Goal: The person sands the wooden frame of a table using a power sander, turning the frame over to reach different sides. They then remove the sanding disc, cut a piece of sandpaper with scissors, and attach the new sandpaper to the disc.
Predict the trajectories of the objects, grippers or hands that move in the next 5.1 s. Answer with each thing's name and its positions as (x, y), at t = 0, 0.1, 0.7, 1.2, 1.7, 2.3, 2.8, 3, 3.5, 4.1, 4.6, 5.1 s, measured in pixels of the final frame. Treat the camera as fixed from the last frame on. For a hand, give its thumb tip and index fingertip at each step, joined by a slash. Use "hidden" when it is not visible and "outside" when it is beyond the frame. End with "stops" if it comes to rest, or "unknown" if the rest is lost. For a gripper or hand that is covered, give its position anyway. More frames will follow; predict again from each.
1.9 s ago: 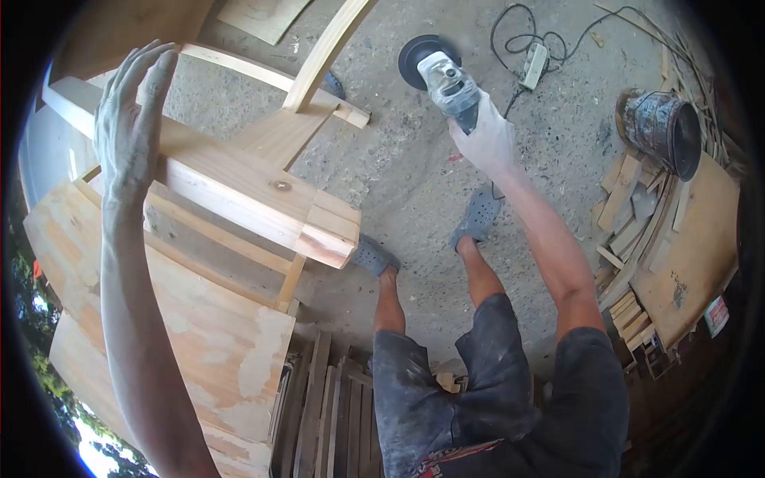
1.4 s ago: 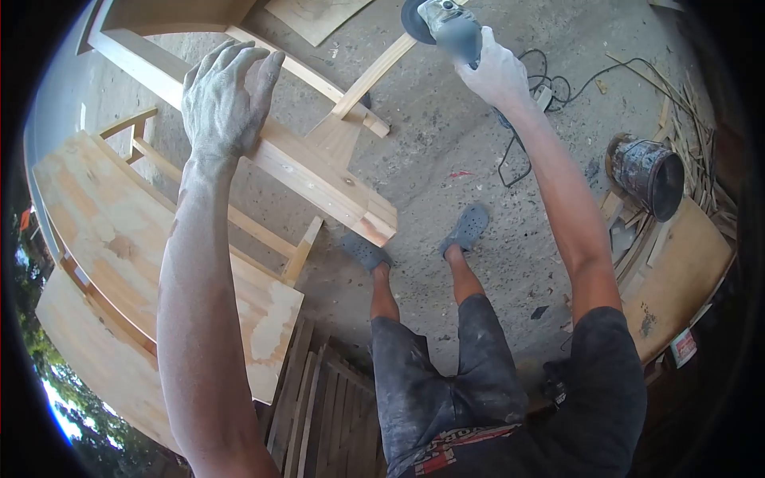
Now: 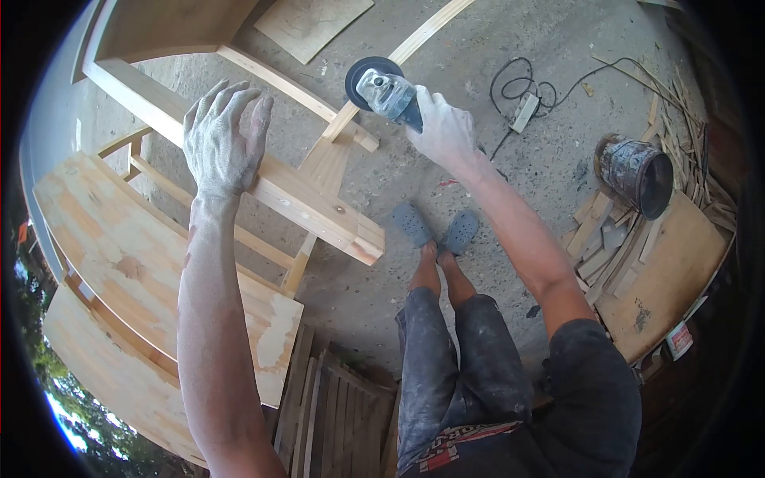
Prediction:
blue and grey disc sander: (404, 103) (384, 122) (487, 33) outside outside outside outside outside outside (410, 70) (333, 110) (364, 74)
left hand: (263, 102)/(252, 91) (263, 103)/(252, 92) (262, 104)/(256, 90) (265, 92)/(232, 49) (204, 89)/(174, 137) (199, 117)/(186, 154) (199, 120)/(187, 154) (198, 119)/(190, 158) (192, 115)/(189, 155) (196, 107)/(192, 143) (185, 110)/(195, 138) (189, 111)/(195, 140)
right hand: (413, 125)/(423, 93) (397, 144)/(402, 107) (497, 53)/(507, 31) outside outside outside outside outside outside (430, 95)/(438, 63) (353, 132)/(356, 97) (388, 84)/(387, 59)

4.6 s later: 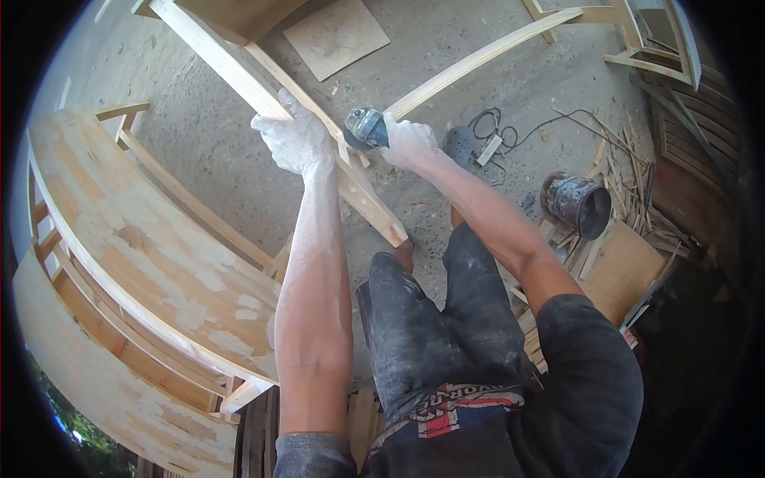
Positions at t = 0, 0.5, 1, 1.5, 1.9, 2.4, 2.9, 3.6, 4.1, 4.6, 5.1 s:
blue and grey disc sander: (375, 129) (402, 108) (535, 31) (585, 11) (586, 12) (464, 92) (395, 161) (514, 76) (570, 45) (585, 43) (596, 204)
unpainted wooden table with plywood top: (287, 48) (287, 48) (287, 48) (287, 48) (287, 48) (287, 48) (287, 48) (287, 48) (287, 48) (287, 48) outside
left hand: (285, 93)/(275, 119) (284, 94)/(273, 121) (274, 104)/(256, 138) (268, 112)/(250, 153) (266, 113)/(249, 148) (281, 95)/(267, 125) (285, 97)/(273, 118) (280, 98)/(252, 137) (265, 120)/(235, 169) (271, 130)/(247, 162) (269, 86)/(262, 104)
right hand: (389, 148)/(394, 124) (420, 120)/(419, 100) (551, 43)/(547, 34) (593, 18)/(592, 12) (590, 19)/(595, 17) (480, 111)/(483, 92) (402, 176)/(407, 152) (513, 87)/(524, 74) (567, 53)/(574, 47) (582, 48)/(585, 44) (591, 212)/(593, 202)

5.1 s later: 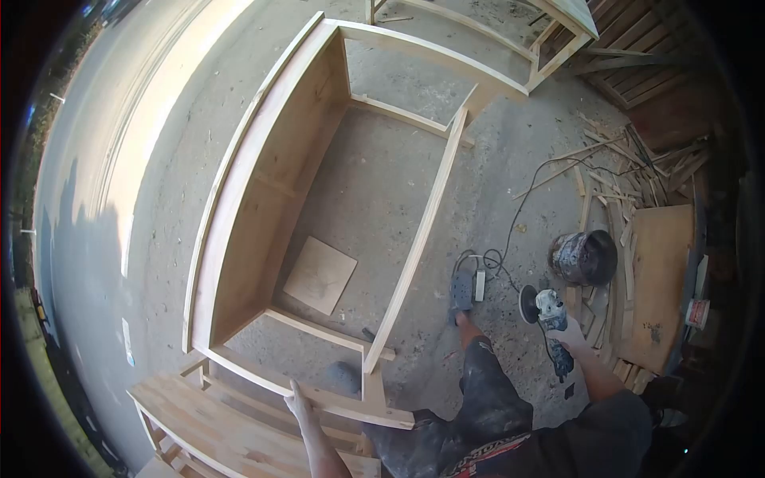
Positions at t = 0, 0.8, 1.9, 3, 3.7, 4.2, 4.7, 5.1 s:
blue and grey disc sander: (552, 320) outside hidden outside (104, 21) hidden hidden hidden
unpainted wooden table with plywood top: (323, 203) (112, 355) hidden hidden hidden hidden hidden hidden
right hand: (548, 333)/(550, 318) outside unknown

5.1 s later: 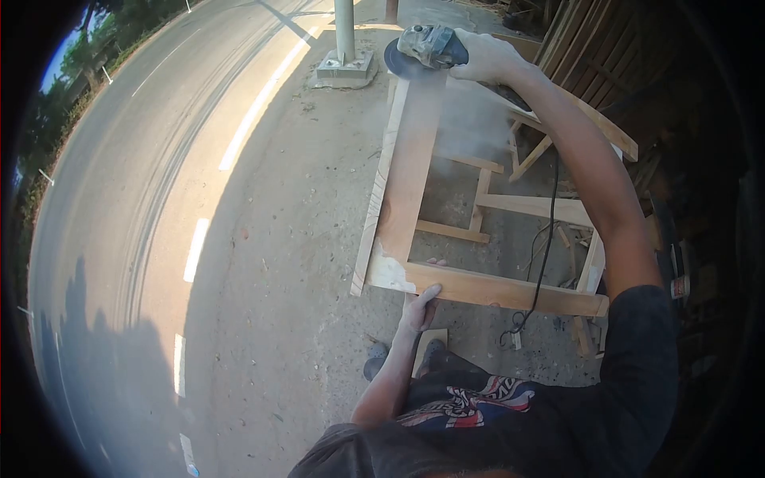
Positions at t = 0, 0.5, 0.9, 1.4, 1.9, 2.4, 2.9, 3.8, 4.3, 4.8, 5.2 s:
blue and grey disc sander: (439, 49) (432, 51) (396, 191) (442, 44) (411, 140) (419, 122) (469, 60) (434, 177) (418, 231) (409, 298) (536, 369)
left hand: (438, 288)/(432, 263) (436, 293)/(429, 269) (436, 280)/(430, 254) (430, 309)/(424, 283) (441, 276)/(434, 251) (444, 263)/(436, 239) (431, 307)/(425, 284) (437, 291)/(433, 266) (448, 243)/(442, 222) (460, 252)/(459, 232) (321, 271)/(319, 267)
right hand: (456, 71)/(459, 39) (453, 71)/(456, 44) (428, 202)/(421, 168) (455, 58)/(453, 25) (438, 156)/(437, 121) (446, 147)/(447, 116) (449, 53)/(461, 48) (431, 141)/(420, 154) (416, 204)/(404, 216) (411, 280)/(395, 284) (549, 372)/(535, 346)

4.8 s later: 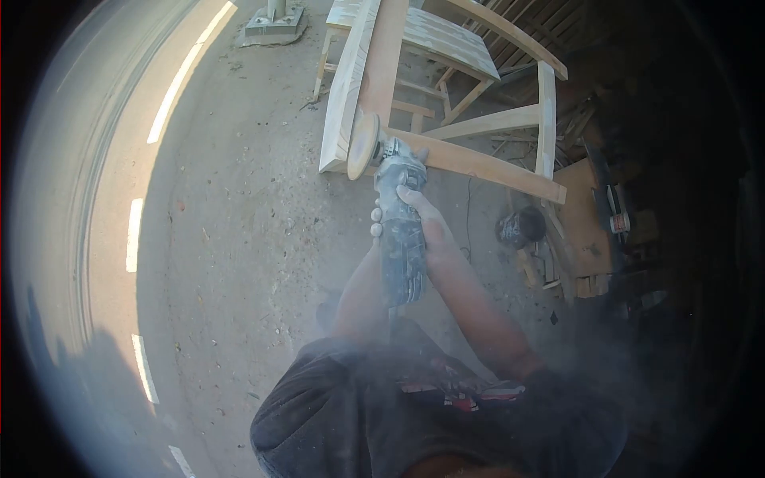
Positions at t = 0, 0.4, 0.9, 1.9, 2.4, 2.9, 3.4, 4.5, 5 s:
blue and grey disc sander: (399, 209) (525, 268) (488, 350) (402, 208) (397, 209) (403, 200) (411, 210) (485, 226) (547, 229)
left hand: (432, 168)/(426, 153) (289, 206)/(285, 203) (358, 84)/(331, 80) (344, 126)/(336, 121) (348, 113)/(337, 111) (343, 121)/(332, 116) (348, 118)/(335, 113) (367, 143)/(351, 121) (358, 143)/(340, 121)
right hand: (402, 189)/(380, 199) (538, 268)/(519, 247) (479, 355)/(488, 341) (387, 236)/(412, 218) (389, 240)/(412, 217) (392, 231)/(415, 206) (402, 242)/(424, 219) (476, 250)/(494, 239) (539, 242)/(550, 237)

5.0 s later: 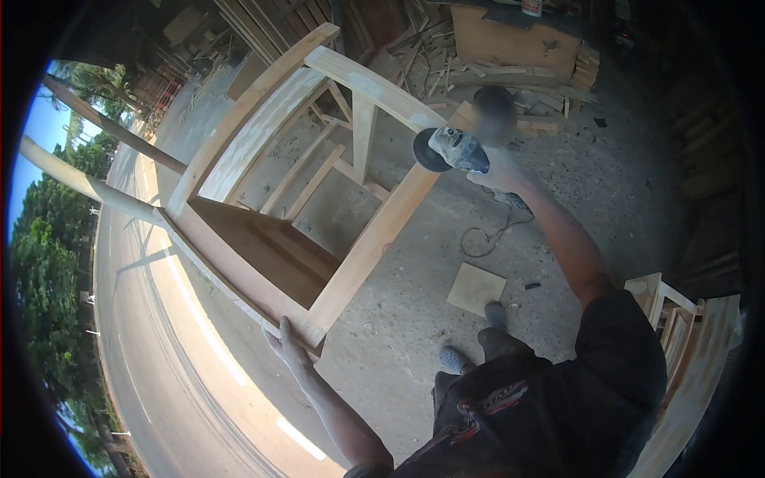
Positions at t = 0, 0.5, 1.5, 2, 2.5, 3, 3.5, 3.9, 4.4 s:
blue and grey disc sander: (464, 153) (490, 116) (486, 116) (411, 200) (446, 162) (368, 243) (372, 231) (437, 158) (330, 293)
right hand: (471, 174)/(477, 150) (494, 131)/(500, 112) (493, 135)/(497, 116) (436, 214)/(434, 188) (455, 185)/(463, 158) (388, 263)/(391, 230) (394, 255)/(394, 215) (442, 184)/(447, 160) (357, 309)/(352, 284)

